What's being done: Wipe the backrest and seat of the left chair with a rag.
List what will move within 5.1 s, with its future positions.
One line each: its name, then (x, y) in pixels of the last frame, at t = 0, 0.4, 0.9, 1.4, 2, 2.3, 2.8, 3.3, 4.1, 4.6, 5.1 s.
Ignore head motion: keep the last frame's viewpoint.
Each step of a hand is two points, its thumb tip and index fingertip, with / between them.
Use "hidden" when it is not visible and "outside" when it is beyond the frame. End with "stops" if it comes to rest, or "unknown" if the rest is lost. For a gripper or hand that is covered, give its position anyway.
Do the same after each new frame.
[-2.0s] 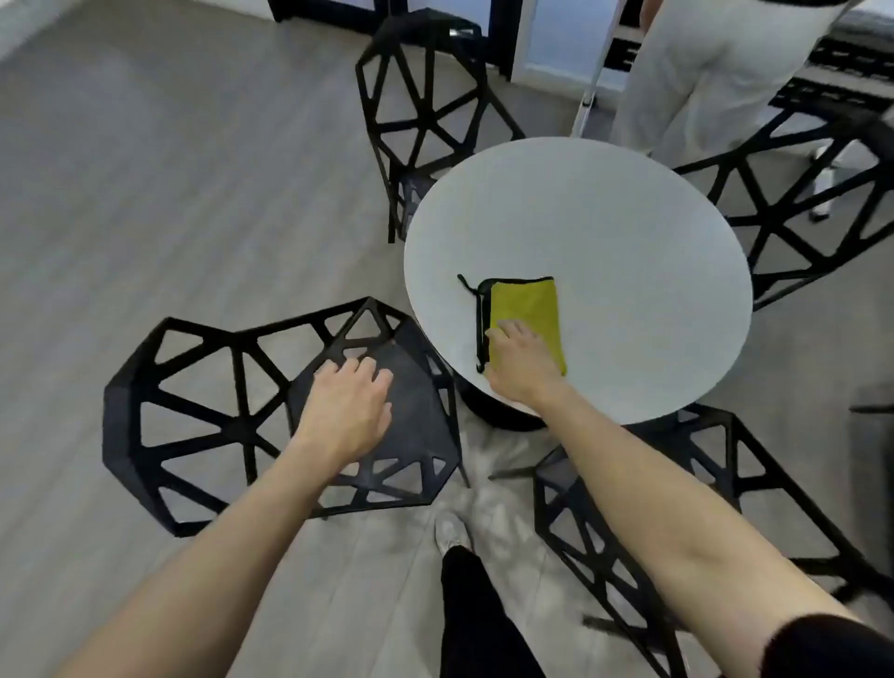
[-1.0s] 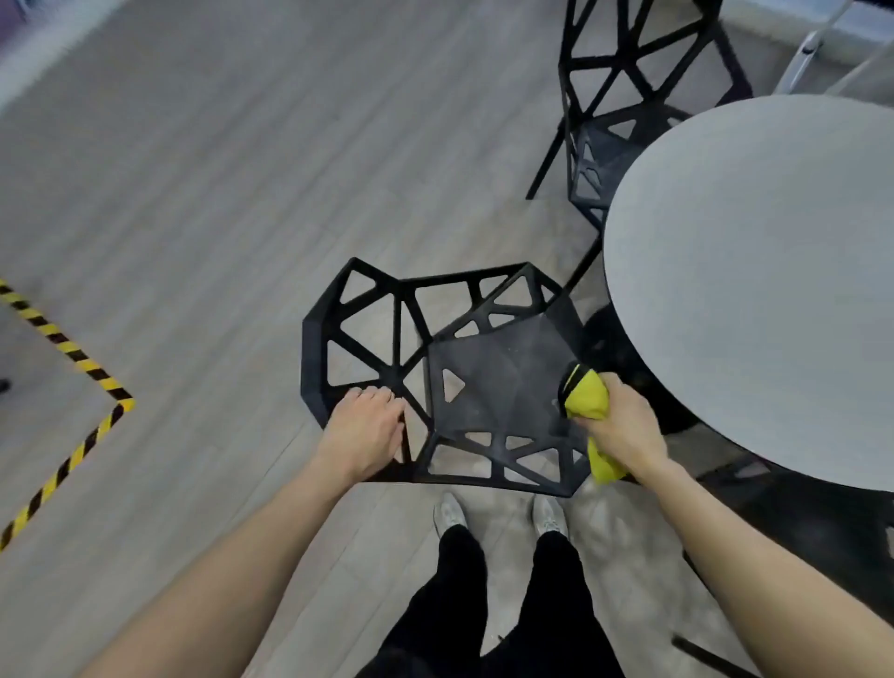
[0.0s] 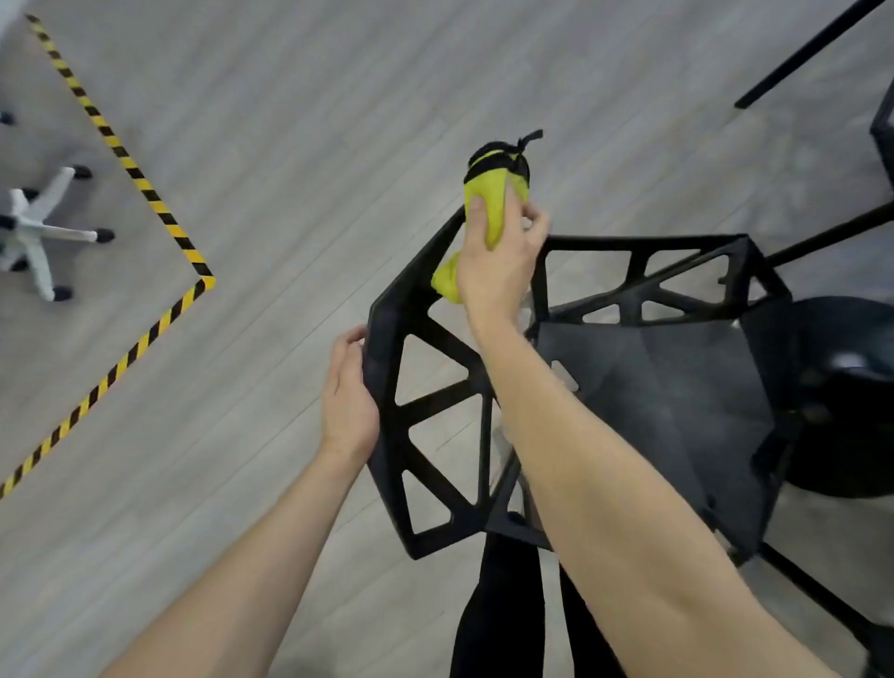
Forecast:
yellow rag with black trim: (487, 210) (471, 231) (561, 255) (481, 265) (520, 245) (452, 265) (386, 263) (489, 341) (497, 377) (458, 366) (419, 424)
black geometric lattice chair: (559, 384) (553, 385) (551, 382) (546, 388) stops
left hand: (350, 348)/(374, 334) (353, 347)/(378, 338) (363, 326)/(385, 322) (373, 265)/(414, 280) (374, 264)/(415, 281) (375, 266)/(410, 285) (366, 279)/(382, 293) (376, 267)/(412, 283) (378, 264)/(417, 285) (382, 261)/(419, 278) (385, 261)/(422, 277)
right hand: (474, 199)/(497, 181) (464, 217)/(486, 185) (576, 238)/(571, 236) (476, 263)/(497, 236) (534, 253)/(540, 216) (434, 257)/(461, 228) (384, 289)/(384, 247) (500, 334)/(503, 295) (503, 389)/(503, 350) (464, 378)/(465, 332) (438, 462)/(409, 399)

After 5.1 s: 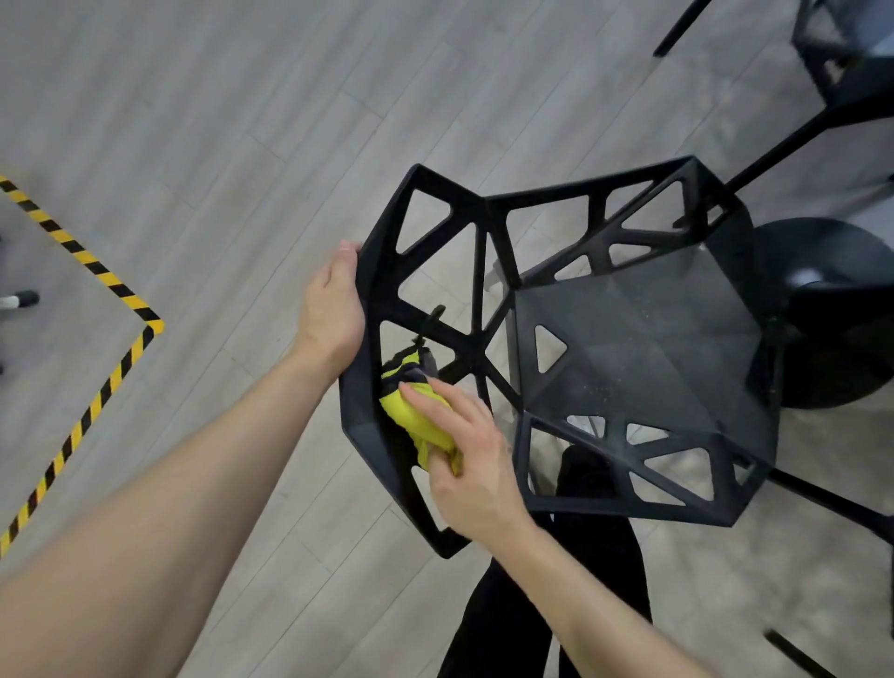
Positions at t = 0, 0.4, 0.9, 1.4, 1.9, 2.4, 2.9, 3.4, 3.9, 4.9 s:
yellow rag with black trim: (418, 410) (390, 365) (409, 509) (403, 462) (423, 412) (489, 414) (495, 417) (512, 447) (510, 520) (485, 534)
black geometric lattice chair: (534, 356) (531, 361) (528, 365) (536, 359) (535, 361) (538, 356) (539, 356) (541, 361) (541, 365) (537, 380)
left hand: (345, 245)/(388, 256) (352, 243)/(392, 267) (355, 241)/(397, 264) (350, 235)/(392, 247) (330, 343)/(378, 346) (328, 346)/(371, 356) (330, 345)/(370, 356) (333, 346)/(367, 363) (333, 345)/(361, 361) (331, 355)/(340, 386)
right hand: (445, 449)/(400, 387) (419, 416)/(383, 347) (460, 547)/(384, 510) (452, 488)/(393, 447) (454, 450)/(399, 412) (516, 443)/(478, 397) (487, 441)/(484, 396) (525, 466)/(505, 418) (525, 552)/(498, 492) (510, 584)/(475, 511)

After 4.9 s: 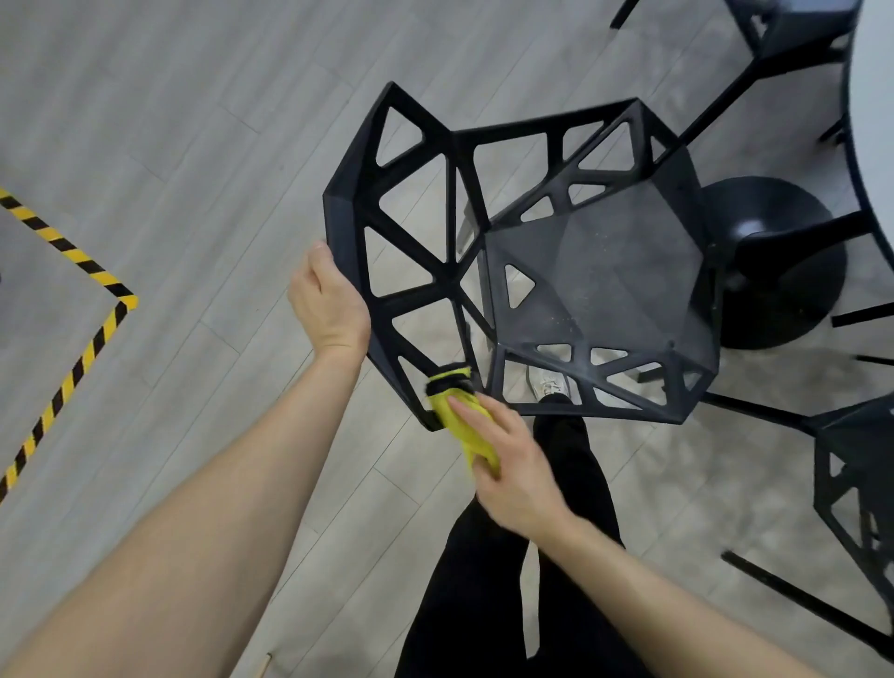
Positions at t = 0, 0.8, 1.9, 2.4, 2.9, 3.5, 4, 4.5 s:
yellow rag with black trim: (462, 415) (439, 289) (412, 120) (456, 190) (470, 303) (486, 264) (478, 316) (502, 338)
black geometric lattice chair: (503, 273) (503, 264) (501, 236) (507, 237) (501, 238) (500, 239) (493, 241) (487, 243)
left hand: (318, 254)/(328, 278) (315, 254)/(327, 287) (311, 253)/(340, 287) (308, 257)/(335, 296) (309, 257)/(335, 297) (314, 251)/(347, 285) (311, 247)/(338, 290) (316, 249)/(351, 284)
right hand: (485, 458)/(453, 393) (458, 321)/(426, 277) (426, 180)/(412, 100) (456, 235)/(450, 176) (481, 322)/(459, 284) (497, 266)/(482, 242) (495, 340)/(471, 306) (516, 356)/(492, 337)

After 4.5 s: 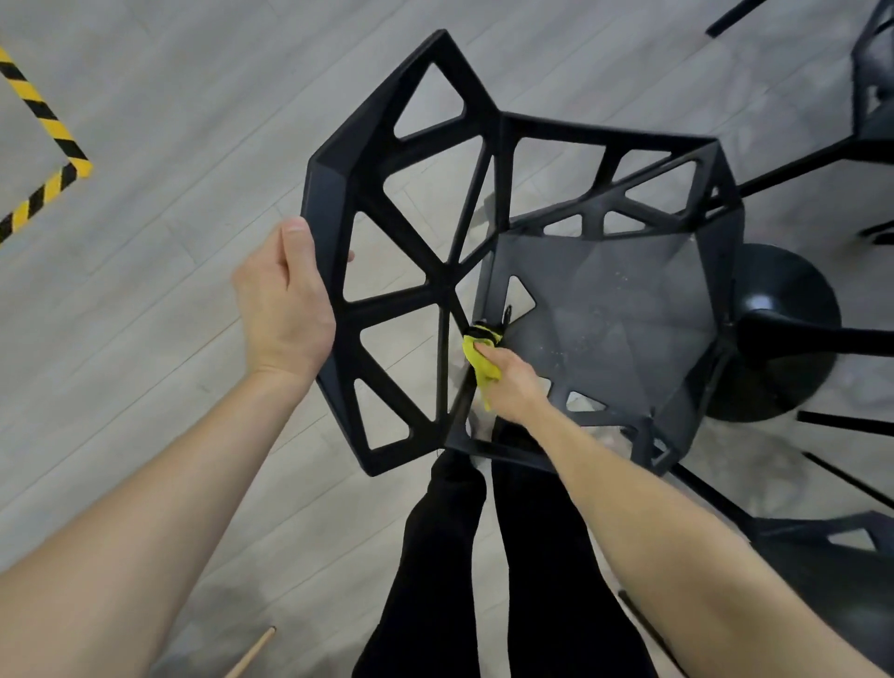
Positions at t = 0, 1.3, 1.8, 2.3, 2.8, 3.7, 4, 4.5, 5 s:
yellow rag with black trim: (483, 358) (477, 434) (481, 395) (477, 403) (469, 443) (468, 501) (487, 514) (466, 529) (424, 463)
black geometric lattice chair: (503, 277) (505, 304) (499, 310) (496, 310) (500, 310) (455, 336) (454, 339) (440, 344) (439, 345)
left hand: (289, 223)/(325, 275) (427, 427)/(431, 439) (422, 429)/(419, 396) (421, 431)/(417, 397) (423, 429)/(417, 396) (373, 437)/(393, 443) (366, 436)/(385, 436) (385, 460)/(390, 443) (384, 460)/(384, 435)
right hand: (492, 383)/(474, 352) (489, 469)/(484, 404) (481, 394)/(477, 377) (478, 403)/(462, 379) (471, 472)/(466, 419) (465, 527)/(472, 474) (490, 542)/(480, 497) (470, 554)/(465, 501) (454, 493)/(425, 457)

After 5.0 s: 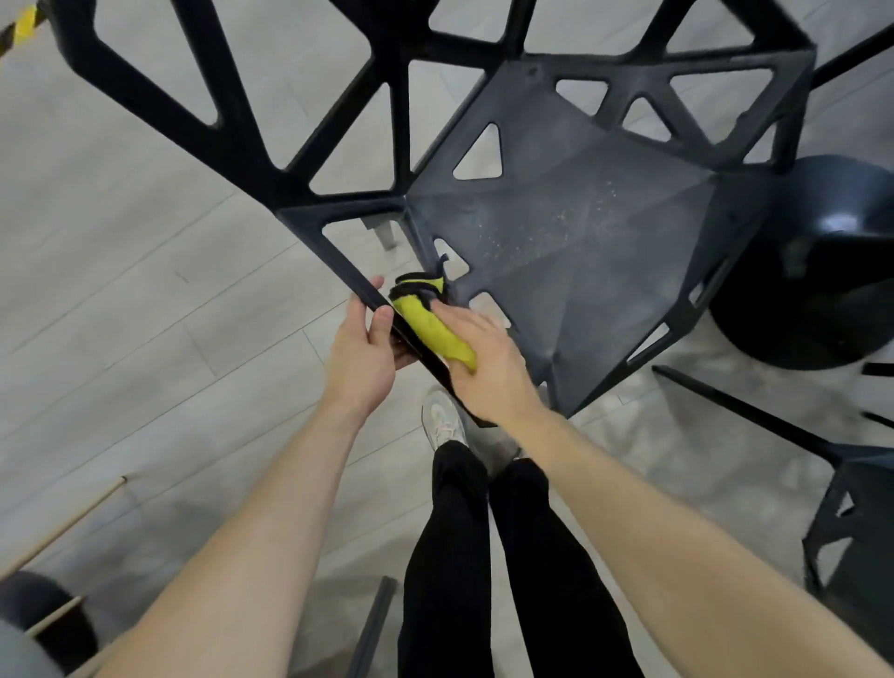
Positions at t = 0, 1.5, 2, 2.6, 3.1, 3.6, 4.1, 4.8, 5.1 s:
yellow rag with black trim: (430, 322) (483, 380) (657, 120) outside outside outside outside (754, 78) (752, 50)
black geometric lattice chair: (468, 147) (480, 139) (480, 139) (465, 92) (495, 60) (492, 46) (489, 46) (509, 60) (503, 74)
left hand: (378, 311)/(382, 283) (409, 328)/(401, 369) (637, 167)/(648, 113) outside outside outside outside outside outside
right hand: (465, 364)/(431, 314) (504, 409)/(479, 363) (660, 117)/(674, 97) outside outside outside outside (776, 44)/(797, 64) (774, 8)/(793, 32)

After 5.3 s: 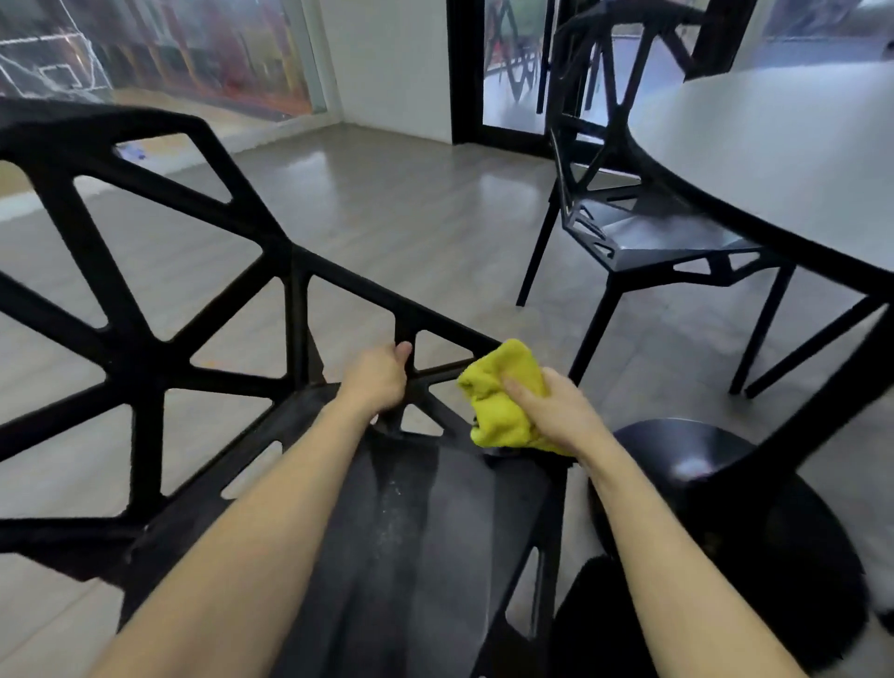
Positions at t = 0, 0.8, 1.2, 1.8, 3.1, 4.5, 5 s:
yellow rag with black trim: (506, 397) (488, 395) (510, 359) (290, 278) (261, 266) (256, 422) (317, 409)
black geometric lattice chair: (279, 426) (277, 420) (260, 426) stops
left hand: (403, 341)/(398, 366) (396, 341)/(392, 366) (384, 370)/(383, 378) (190, 369)/(184, 312) (180, 366)/(180, 311) (188, 379)/(177, 311) (193, 384)/(177, 314)
right hand: (503, 383)/(517, 388) (475, 353)/(514, 358) (499, 310)/(535, 325) (294, 291)/(284, 277) (278, 256)/(250, 232) (294, 454)/(277, 418) (347, 419)/(347, 399)

